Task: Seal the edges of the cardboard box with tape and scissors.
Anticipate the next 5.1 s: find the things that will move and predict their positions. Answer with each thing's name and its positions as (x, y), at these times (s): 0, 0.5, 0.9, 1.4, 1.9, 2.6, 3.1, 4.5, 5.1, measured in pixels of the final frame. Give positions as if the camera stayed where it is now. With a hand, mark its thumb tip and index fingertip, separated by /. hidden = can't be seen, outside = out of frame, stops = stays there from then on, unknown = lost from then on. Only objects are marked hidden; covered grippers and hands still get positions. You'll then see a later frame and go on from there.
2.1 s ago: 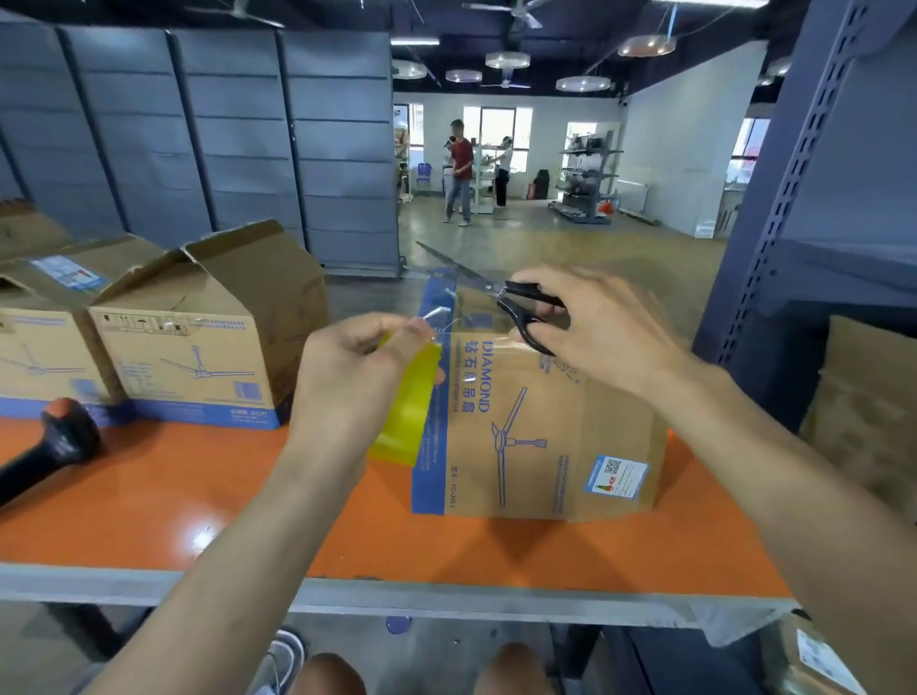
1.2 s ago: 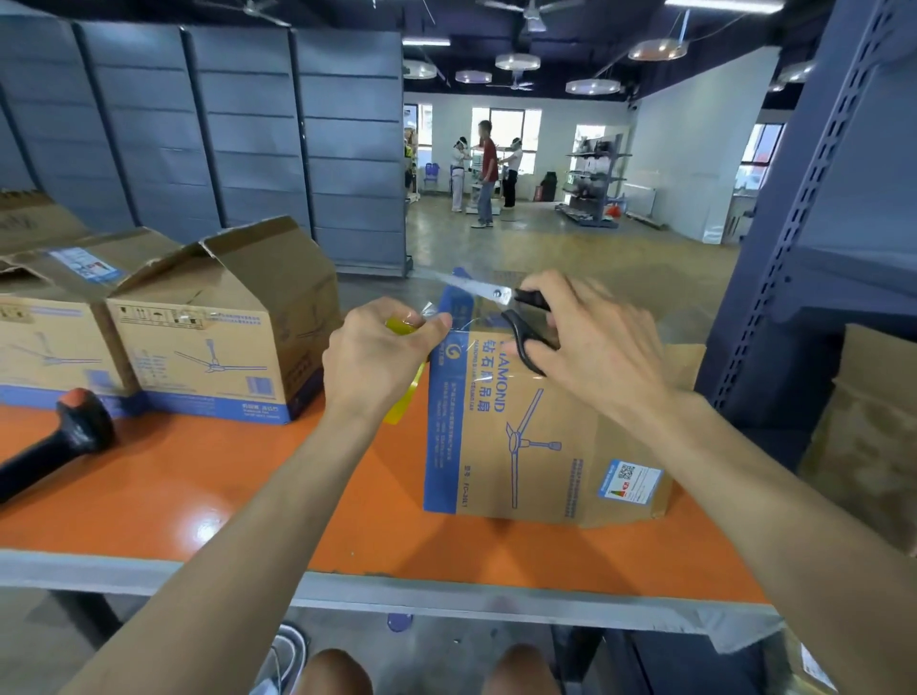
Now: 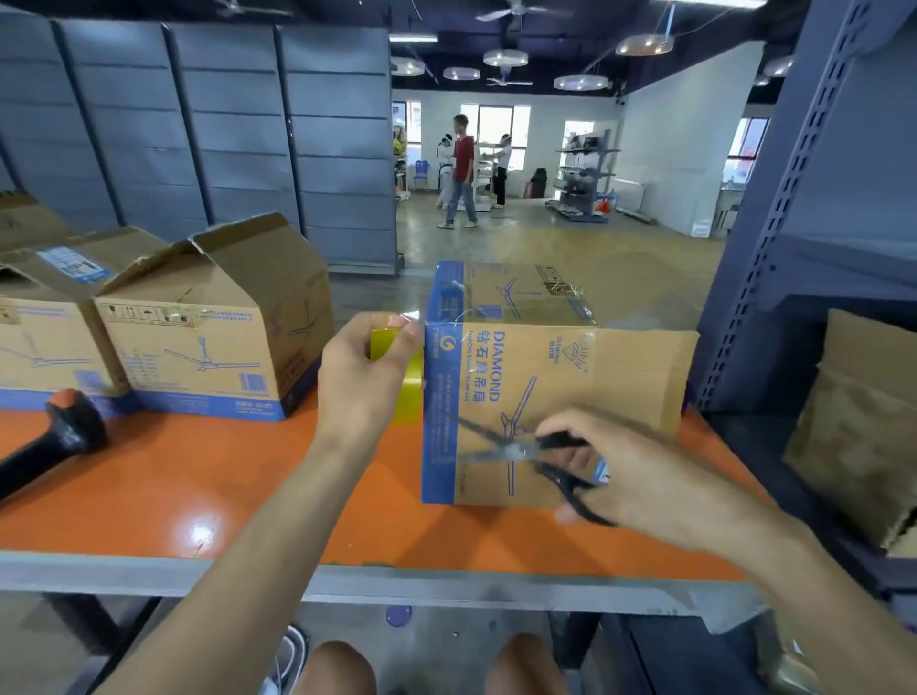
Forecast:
black-handled scissors: (527, 450) (507, 509) (512, 519) (507, 509) stops
yellow tape roll: (401, 375) (414, 449) (460, 485) (516, 450) (527, 425) (501, 382) (500, 380) (499, 422) (500, 465)
left hand: (414, 319)/(413, 327) (425, 394)/(434, 398) (479, 411)/(487, 408) (509, 373)/(528, 370) (525, 268)/(526, 267) (496, 270)/(498, 270) (501, 267)/(503, 270) (491, 300)/(500, 289) (455, 353)/(442, 373)
right hand: (555, 517)/(537, 445) (556, 501)/(529, 500) (556, 514)/(523, 488) (496, 433)/(518, 358) (529, 354)/(525, 341) (500, 321)/(520, 327) (498, 324)/(514, 329) (488, 375)/(503, 364) (491, 423)/(512, 393)

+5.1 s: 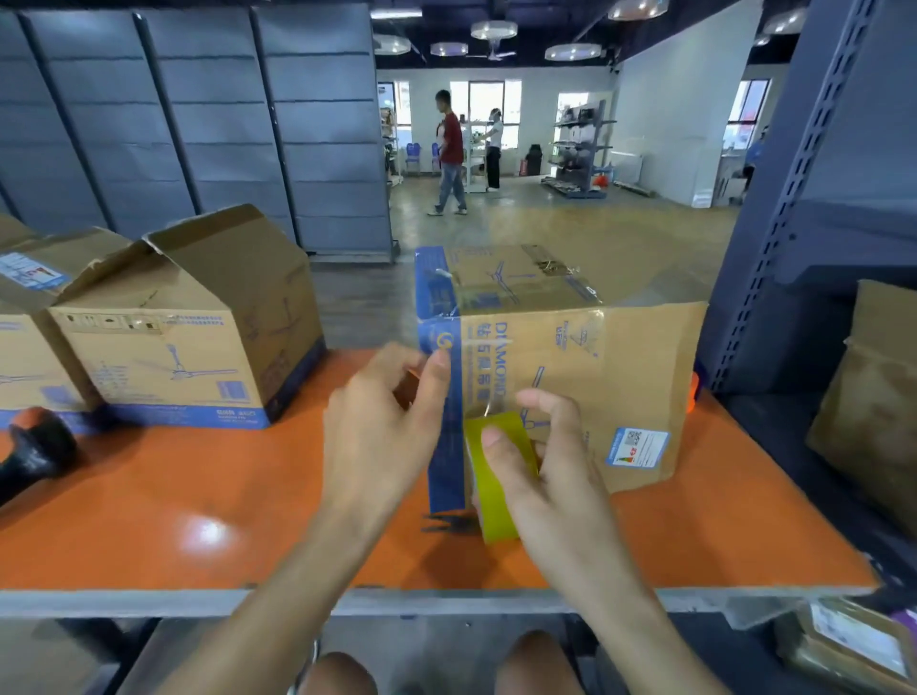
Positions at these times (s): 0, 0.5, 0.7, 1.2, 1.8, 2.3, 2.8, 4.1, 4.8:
black-handled scissors: (470, 524) (470, 524) (541, 551) (652, 510) (664, 400) (611, 377) (636, 440) (592, 535) (592, 535)
yellow tape roll: (500, 477) (505, 477) (500, 476) (493, 478) (491, 480) (495, 481) (481, 480) (460, 496) (411, 491)
cardboard box with blue stripe: (553, 375) (553, 375) (553, 375) (553, 375) (553, 375) (553, 375) (553, 375) (538, 382) (535, 379)
left hand: (443, 352)/(431, 374) (488, 409)/(503, 408) (489, 406)/(504, 406) (498, 405)/(502, 405) (491, 392)/(502, 409) (494, 395)/(503, 413) (486, 393)/(494, 409) (473, 406)/(483, 425) (419, 412)/(429, 436)
right hand: (488, 429)/(510, 394) (577, 509)/(551, 496) (560, 537)/(530, 493) (681, 494)/(633, 478) (665, 393)/(644, 381) (623, 384)/(582, 357) (662, 448)/(629, 441) (463, 358)/(456, 293) (476, 316)/(464, 282)

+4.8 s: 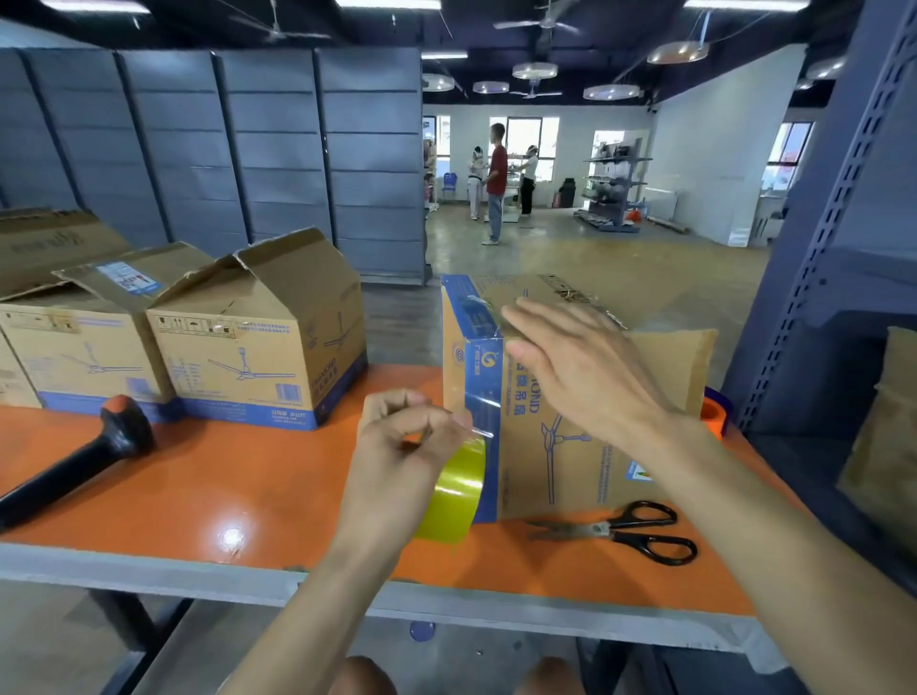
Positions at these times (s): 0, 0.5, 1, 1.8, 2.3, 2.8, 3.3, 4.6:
yellow tape roll: (453, 490) (475, 490) (481, 485) (487, 494) (483, 485) (494, 459) (523, 468) (491, 408)
left hand: (463, 420)/(471, 442) (527, 425)/(528, 433) (532, 414)/(528, 430) (520, 420)/(523, 437) (501, 412)/(511, 417) (496, 392)/(510, 382) (466, 366)/(477, 342) (489, 305)/(490, 308)
right hand: (516, 340)/(506, 309) (509, 387)/(493, 327) (616, 376)/(622, 324) (521, 388)/(474, 335) (534, 375)/(477, 329) (488, 440)/(502, 375) (513, 421)/(503, 377) (477, 360)/(512, 306)

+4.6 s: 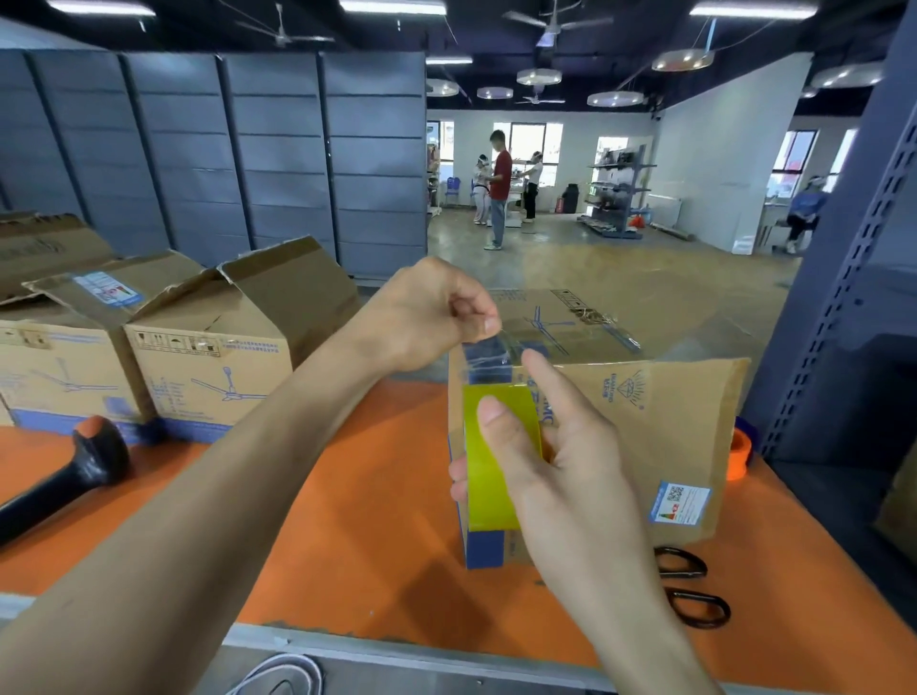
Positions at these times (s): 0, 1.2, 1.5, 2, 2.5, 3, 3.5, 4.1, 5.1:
black-handled scissors: (671, 585) (671, 585) (671, 585) (671, 585) (671, 585) (639, 597) (656, 479) (600, 434) (572, 582)
yellow tape roll: (502, 456) (504, 460) (506, 461) (510, 521) (522, 520) (518, 518) (492, 514) (491, 523) (400, 486)
left hand: (497, 328)/(499, 333) (498, 349)/(497, 361) (503, 369)/(503, 353) (493, 392)/(497, 335) (497, 446)/(506, 444) (513, 441)/(511, 441) (493, 430)/(497, 441) (493, 433)/(486, 454) (410, 413)/(403, 422)
right hand: (486, 402)/(526, 335) (497, 409)/(515, 355) (495, 423)/(523, 362) (503, 460)/(520, 410) (613, 509)/(584, 508) (676, 597)/(627, 550) (693, 506)/(647, 483) (638, 451)/(584, 421) (600, 584)/(573, 563)

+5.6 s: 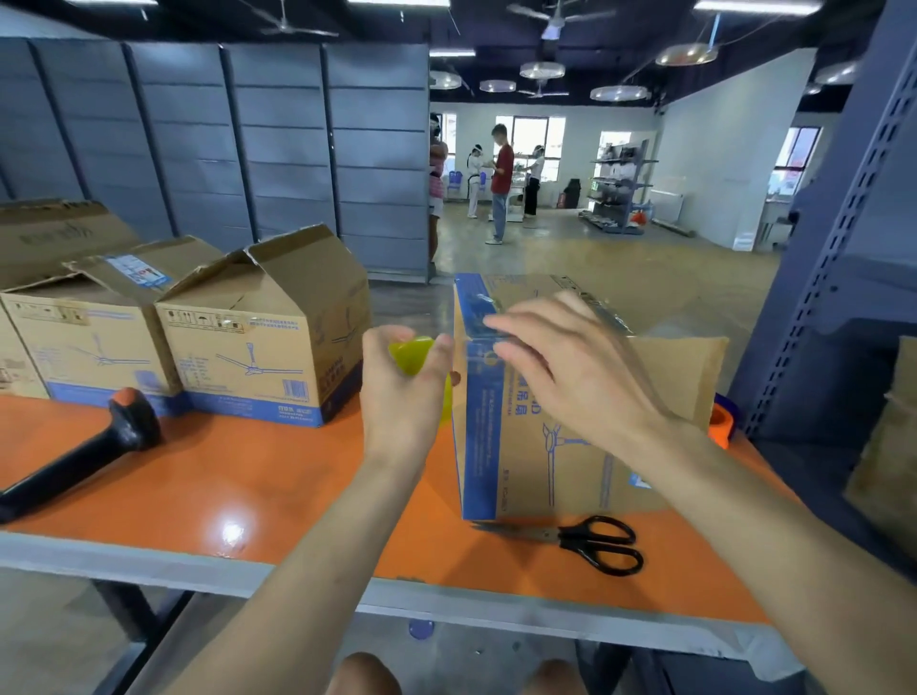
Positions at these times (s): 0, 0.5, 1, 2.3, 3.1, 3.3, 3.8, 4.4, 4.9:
yellow tape roll: (420, 373) (436, 379) (433, 365) (455, 378) (436, 397) (425, 401) (419, 402) (438, 393) (464, 353)
left hand: (445, 329)/(419, 332) (454, 337)/(434, 339) (461, 332)/(431, 330) (464, 352)/(442, 337) (443, 380)/(425, 356) (430, 380)/(413, 359) (426, 380)/(410, 362) (444, 369)/(427, 351) (477, 332)/(472, 308)
right hand: (505, 342)/(494, 320) (481, 356)/(475, 320) (499, 350)/(485, 315) (497, 349)/(484, 332) (473, 350)/(488, 341) (478, 357)/(485, 342) (472, 368)/(483, 317) (497, 375)/(476, 326) (535, 381)/(534, 326)

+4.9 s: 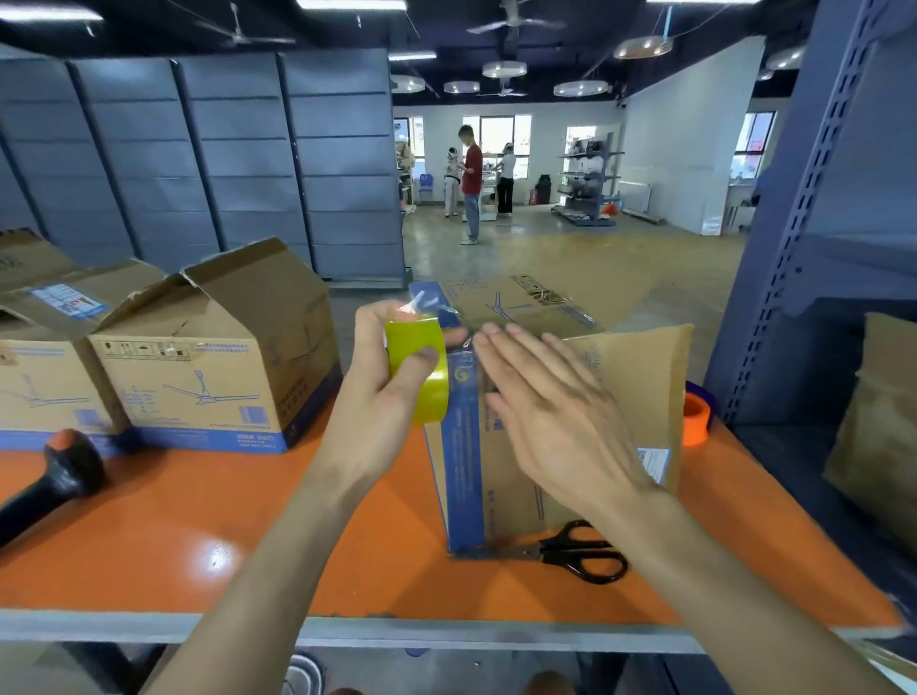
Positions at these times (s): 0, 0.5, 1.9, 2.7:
yellow tape roll: (417, 368) (413, 373) (264, 379) (324, 394)
cardboard box with blue stripe: (552, 416) (550, 411) (426, 423) (443, 425)
left hand: (429, 344)/(423, 319) (425, 345)/(421, 327) (301, 311)/(239, 321) (402, 420)/(342, 351)
right hand: (498, 390)/(493, 332) (550, 397)/(563, 336) (403, 416)/(389, 394) (444, 476)/(443, 377)

